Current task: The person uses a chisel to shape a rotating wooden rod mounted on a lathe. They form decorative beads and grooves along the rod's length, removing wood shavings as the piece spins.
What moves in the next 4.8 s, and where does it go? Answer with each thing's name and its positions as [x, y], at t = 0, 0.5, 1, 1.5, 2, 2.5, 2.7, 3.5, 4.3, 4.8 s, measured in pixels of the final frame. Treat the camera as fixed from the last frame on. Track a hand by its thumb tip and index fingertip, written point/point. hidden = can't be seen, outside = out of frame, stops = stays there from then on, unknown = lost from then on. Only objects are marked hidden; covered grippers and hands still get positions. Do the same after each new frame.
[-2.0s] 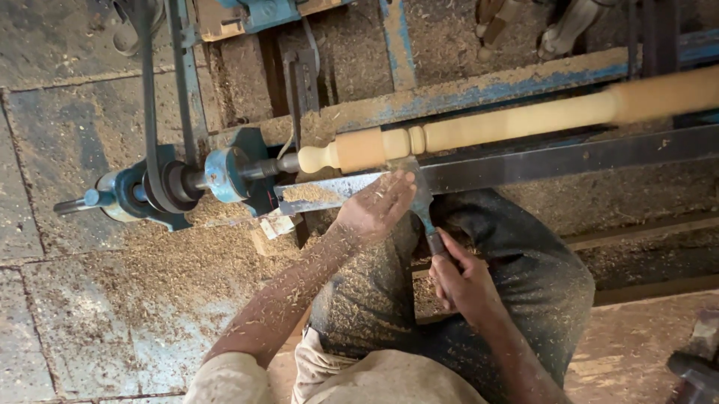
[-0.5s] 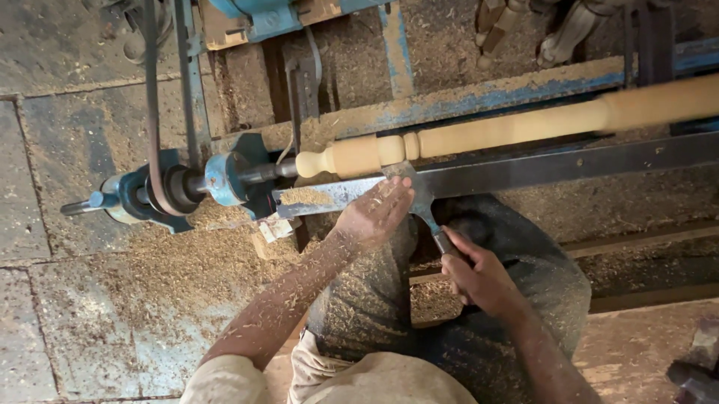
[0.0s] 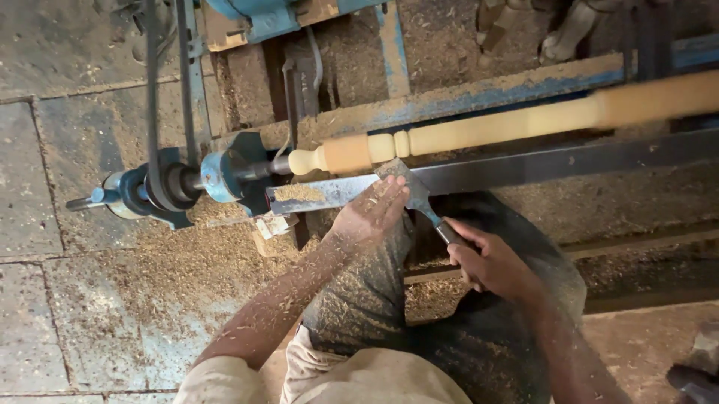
wide chisel with blue neck and wooden handle: [436, 222] outside [507, 326] stops
long narrow flat steel chisel: hidden [688, 346] [699, 332] [572, 288] [424, 237] [425, 200] [426, 199] [402, 219] [371, 226] [385, 222]
left hand: [387, 217]/[403, 190] [442, 209]/[445, 189] [406, 263]/[407, 241] [359, 241]/[369, 215] [382, 204]/[409, 185] [382, 194]/[400, 164] [383, 193]/[400, 163] [379, 198]/[393, 172] [374, 198]/[386, 175] [372, 200]/[389, 174]
right hand: [454, 254]/[447, 224] [550, 402]/[552, 389] [691, 313]/[694, 315] [601, 279]/[601, 285] [415, 198]/[412, 209] [442, 219]/[436, 196] [445, 217]/[437, 194] [412, 239]/[416, 215] [369, 246]/[381, 226] [390, 243]/[396, 221]

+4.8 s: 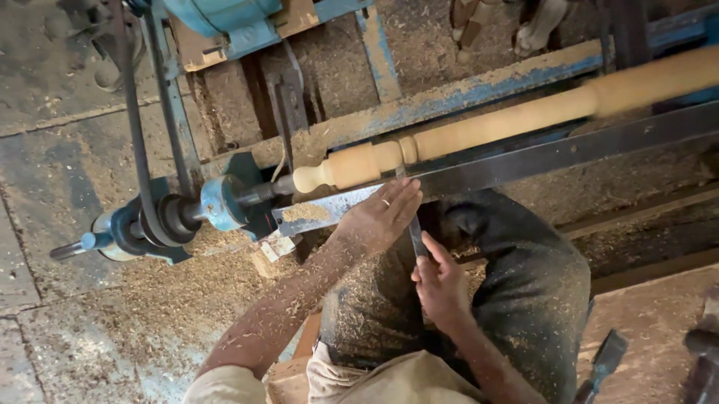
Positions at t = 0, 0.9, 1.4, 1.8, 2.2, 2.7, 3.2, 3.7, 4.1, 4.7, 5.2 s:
long narrow flat steel chisel: [418, 242] [441, 228] [408, 243] [401, 248] [402, 248] [435, 235] [471, 212] [466, 213] [456, 227] [417, 243] [462, 219]
left hand: [400, 220]/[416, 193] [399, 218]/[418, 190] [399, 218]/[411, 193] [398, 219]/[410, 196] [397, 215]/[412, 198] [396, 227]/[422, 200] [421, 217]/[453, 191] [416, 216]/[449, 187] [435, 217]/[447, 187] [433, 218]/[436, 191] [434, 230]/[445, 191]
right hand: [420, 260]/[421, 237] [452, 242]/[442, 219] [409, 261]/[410, 238] [398, 264]/[404, 241] [398, 265]/[403, 243] [435, 244]/[433, 225] [478, 223]/[470, 206] [476, 222]/[466, 204] [458, 235]/[456, 215] [413, 250]/[420, 229] [470, 230]/[464, 210]

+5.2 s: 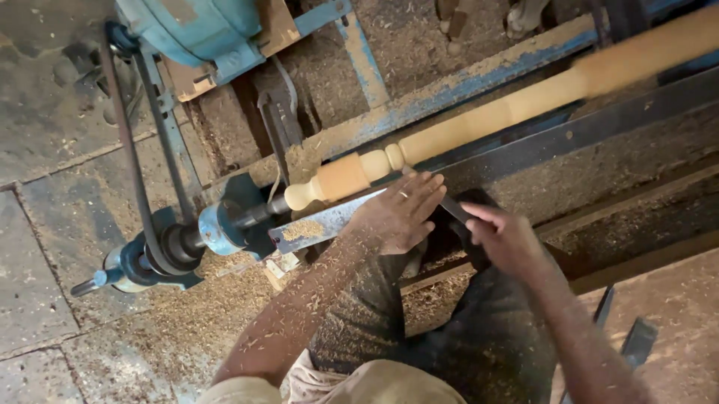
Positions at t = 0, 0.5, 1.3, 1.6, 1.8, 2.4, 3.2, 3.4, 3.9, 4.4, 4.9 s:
long narrow flat steel chisel: [463, 215] [461, 222] [410, 250] [412, 252] [412, 255] [431, 237] [419, 245] [414, 248] [402, 249] [418, 247] [443, 231]
left hand: [433, 230]/[441, 189] [431, 222]/[440, 185] [423, 219]/[437, 193] [422, 224]/[437, 193] [420, 223]/[434, 192] [409, 220]/[428, 192] [420, 214]/[433, 187] [420, 216]/[436, 188] [420, 219]/[438, 193] [418, 213]/[430, 189] [412, 214]/[436, 185]
right hand: [472, 226]/[466, 206] [462, 231]/[461, 208] [411, 245]/[420, 218] [412, 245]/[420, 218] [412, 246]/[418, 219] [430, 242]/[429, 214] [416, 244]/[421, 220] [412, 244]/[419, 219] [402, 237]/[402, 216] [418, 239]/[423, 214] [441, 233]/[438, 205]

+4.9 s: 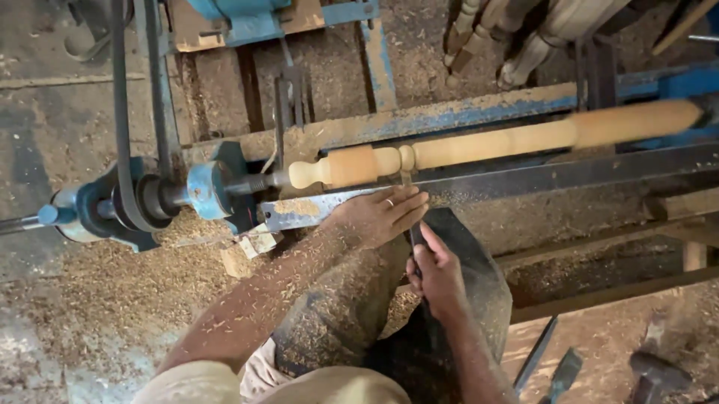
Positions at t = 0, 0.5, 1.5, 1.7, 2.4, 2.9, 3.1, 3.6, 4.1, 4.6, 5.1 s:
long narrow flat steel chisel: [420, 247] [441, 233] [409, 248] [399, 251] [382, 248] [436, 235] [435, 231] [402, 242] [517, 247] [414, 256] [412, 254]
left hand: [395, 226]/[424, 203] [399, 230]/[433, 199] [404, 223]/[417, 201] [405, 224]/[414, 199] [400, 215]/[409, 195] [405, 229]/[423, 203] [406, 226]/[422, 198] [406, 223]/[411, 201] [443, 274]/[442, 265] [381, 228]/[415, 211] [395, 222]/[412, 204]
right hand: [417, 249]/[416, 223] [441, 239]/[433, 213] [407, 252]/[406, 228] [396, 249]/[398, 226] [380, 246]/[382, 224] [435, 237]/[428, 224] [433, 232]/[427, 217] [397, 248]/[398, 230] [478, 266]/[484, 259] [414, 273]/[405, 277] [416, 279]/[406, 267]

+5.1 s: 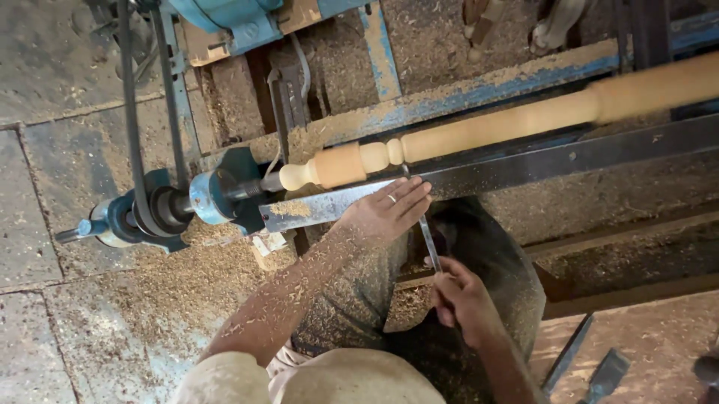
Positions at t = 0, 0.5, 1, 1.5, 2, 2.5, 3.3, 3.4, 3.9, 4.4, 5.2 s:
long narrow flat steel chisel: [433, 249] [435, 245] [434, 244] [482, 249] [442, 258] [428, 253] [462, 234] [463, 234] [440, 247] [410, 252] [472, 226]
left hand: [411, 216]/[427, 196] [411, 214]/[426, 193] [412, 213]/[423, 189] [453, 249]/[466, 234] [409, 240]/[434, 218] [410, 222]/[429, 199] [411, 215]/[436, 189] [410, 215]/[435, 189] [415, 214]/[433, 188] [412, 215]/[428, 188] [412, 214]/[435, 184]
right hand: [439, 276]/[431, 262] [440, 271]/[440, 243] [439, 268]/[440, 241] [494, 285]/[480, 246] [449, 281]/[443, 269] [430, 280]/[438, 251] [479, 256]/[471, 227] [482, 255]/[473, 225] [447, 275]/[451, 246] [405, 278]/[420, 249] [490, 246]/[481, 219]

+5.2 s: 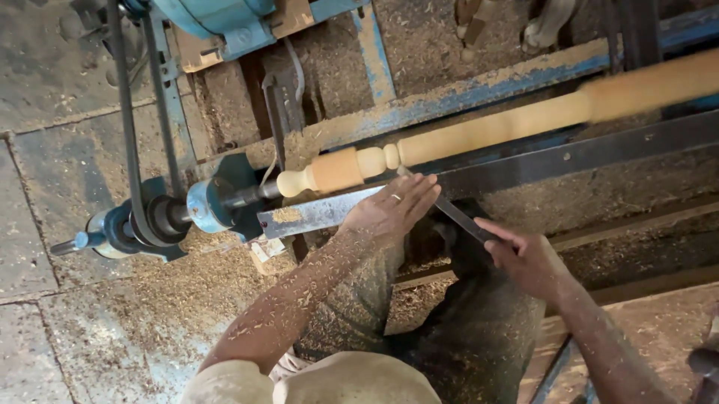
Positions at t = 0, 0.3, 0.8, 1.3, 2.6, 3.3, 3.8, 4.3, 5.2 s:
long narrow flat steel chisel: [472, 228] [460, 234] [420, 254] [402, 257] [417, 251] [434, 245] [399, 255] [444, 252] [404, 251]
left hand: [411, 217]/[435, 186] [417, 219]/[432, 188] [426, 222]/[425, 193] [422, 224]/[422, 198] [421, 228]/[425, 203] [423, 226]/[422, 197] [420, 219]/[417, 196] [427, 227]/[433, 201] [427, 217]/[426, 192]
right hand: [491, 247]/[481, 219] [474, 258]/[471, 233] [420, 280]/[431, 253] [397, 282]/[413, 253] [411, 276]/[419, 249] [438, 271]/[438, 245] [392, 274]/[401, 249] [447, 272]/[447, 247] [395, 266]/[404, 240]

